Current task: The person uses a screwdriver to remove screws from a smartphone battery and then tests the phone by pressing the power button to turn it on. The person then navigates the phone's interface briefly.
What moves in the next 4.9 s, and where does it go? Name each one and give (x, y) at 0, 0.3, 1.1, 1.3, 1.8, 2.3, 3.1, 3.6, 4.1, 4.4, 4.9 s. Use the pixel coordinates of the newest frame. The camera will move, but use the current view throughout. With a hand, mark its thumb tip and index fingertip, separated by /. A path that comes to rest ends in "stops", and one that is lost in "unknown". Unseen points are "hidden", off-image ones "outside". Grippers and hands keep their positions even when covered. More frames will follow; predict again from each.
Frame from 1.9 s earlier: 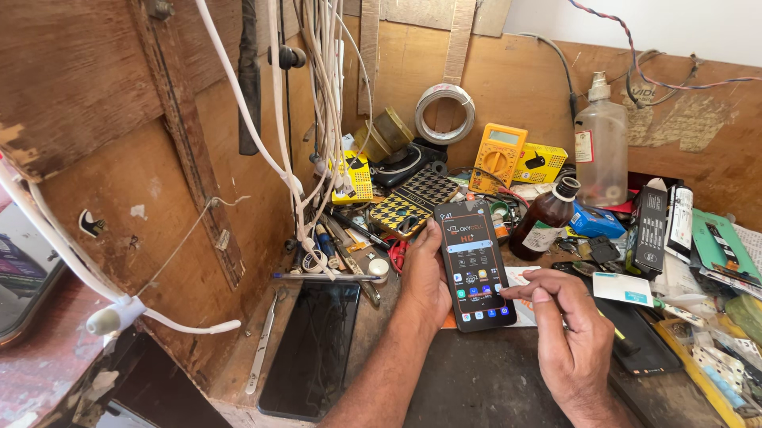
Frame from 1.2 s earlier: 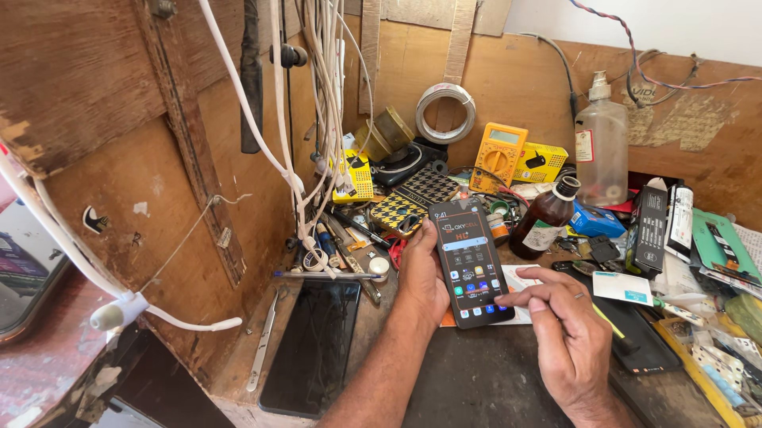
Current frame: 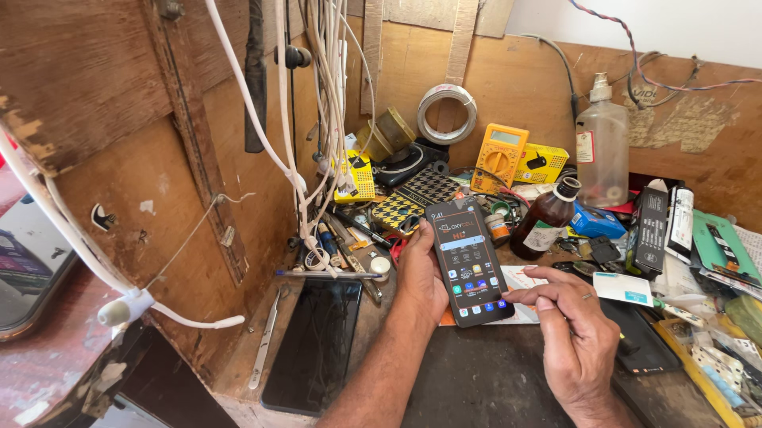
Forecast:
right hand: (547, 296)/(522, 297) (551, 288)/(535, 280) (529, 283)/(518, 286) (528, 283)/(519, 281) (497, 306)/(495, 284) (496, 305)/(494, 287) (506, 295)/(496, 285) (510, 296)/(499, 288) (511, 293)/(500, 286) (501, 300)/(494, 284) (521, 286)/(498, 284)

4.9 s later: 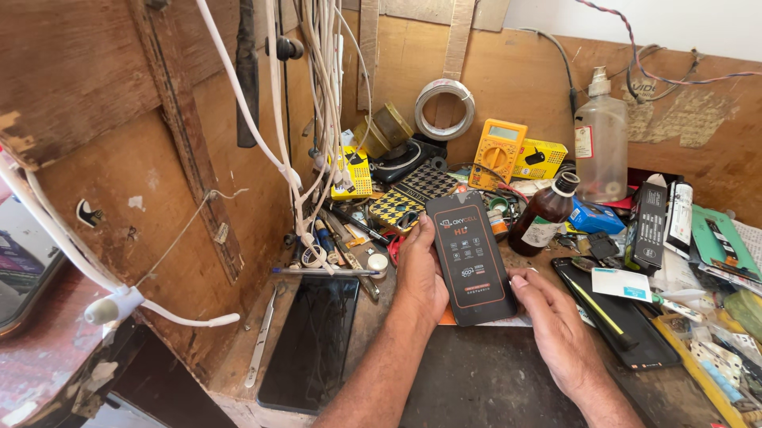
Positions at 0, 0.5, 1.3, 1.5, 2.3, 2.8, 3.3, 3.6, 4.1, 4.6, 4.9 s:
left hand: (421, 214)/(448, 207) (431, 214)/(456, 209) (438, 216)/(463, 216) (435, 216)/(457, 213) (427, 215)/(450, 209) stops
right hand: (520, 281)/(498, 279) (498, 299)/(492, 283) (518, 269)/(501, 289) (522, 275)/(497, 287) (514, 287)/(500, 275) (507, 292)/(497, 277) (495, 300)/(490, 280) (497, 300)/(492, 279) (503, 293)/(495, 278) (502, 297)/(494, 275) (503, 288)/(496, 273)

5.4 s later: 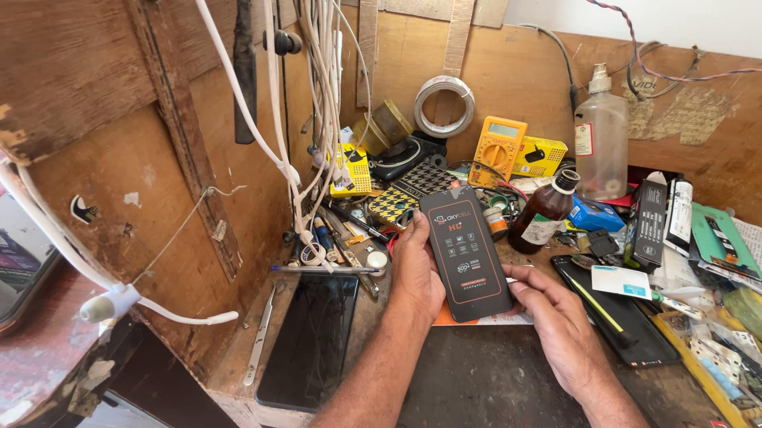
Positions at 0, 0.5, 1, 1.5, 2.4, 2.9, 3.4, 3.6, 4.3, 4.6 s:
left hand: (416, 213)/(440, 205) (415, 212)/(439, 204) (424, 214)/(449, 206) (424, 215)/(449, 204) (452, 208)/(457, 205) (448, 209)/(447, 209) stops
right hand: (518, 287)/(497, 271) (514, 288)/(495, 271) (500, 290)/(492, 274) (509, 284)/(493, 279) (492, 279)/(506, 260) (494, 234)/(485, 238) (477, 230)/(474, 236) stops

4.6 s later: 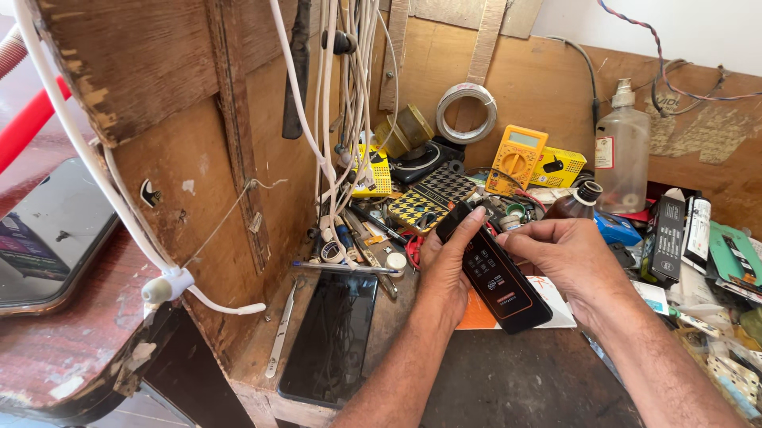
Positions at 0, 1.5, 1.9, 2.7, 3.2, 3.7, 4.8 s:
left hand: (477, 214)/(473, 215) (447, 217)/(472, 206) (448, 221)/(467, 217) (449, 215)/(473, 209) (464, 211)/(474, 212) (488, 215)/(482, 211) (491, 216)/(482, 212)
right hand: (502, 239)/(502, 246) (550, 253)/(529, 258) (540, 251)/(517, 251) (537, 238)/(524, 233) (519, 233)/(509, 239) (513, 231)/(500, 237) (514, 237)/(503, 244)

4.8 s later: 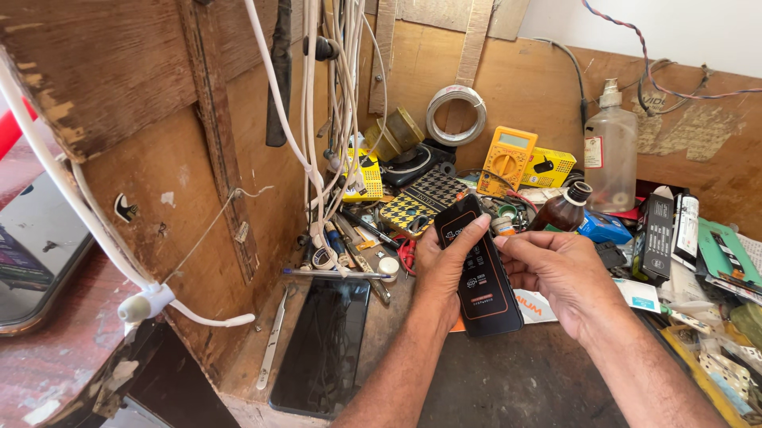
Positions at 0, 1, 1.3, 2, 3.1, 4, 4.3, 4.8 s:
black smartphone with printed screen film: (479, 267) (487, 274) (490, 277) stops
left hand: (483, 220)/(474, 216) (439, 211)/(470, 219) stops
right hand: (506, 240)/(495, 247) (529, 250)/(511, 252) (526, 281)/(512, 272) (526, 262)/(501, 278) (523, 275)/(501, 274) (512, 329)/(504, 278) (514, 311)/(503, 277) (517, 320)/(505, 280)

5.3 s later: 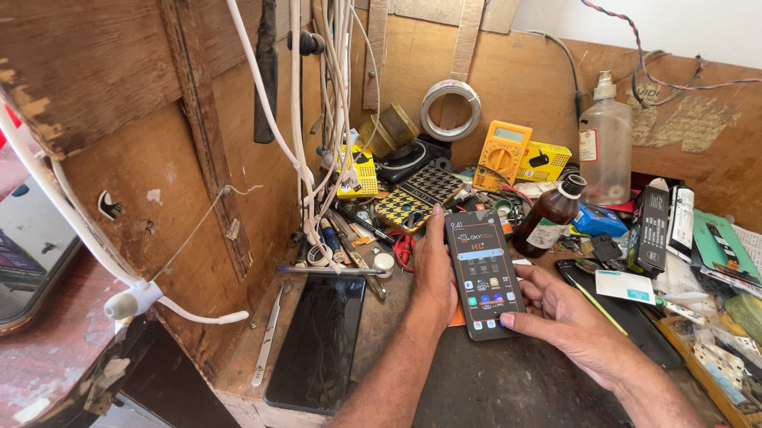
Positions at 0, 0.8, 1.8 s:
right hand: (505, 321)/(497, 272) (512, 299)/(498, 273) (507, 316)/(500, 270)

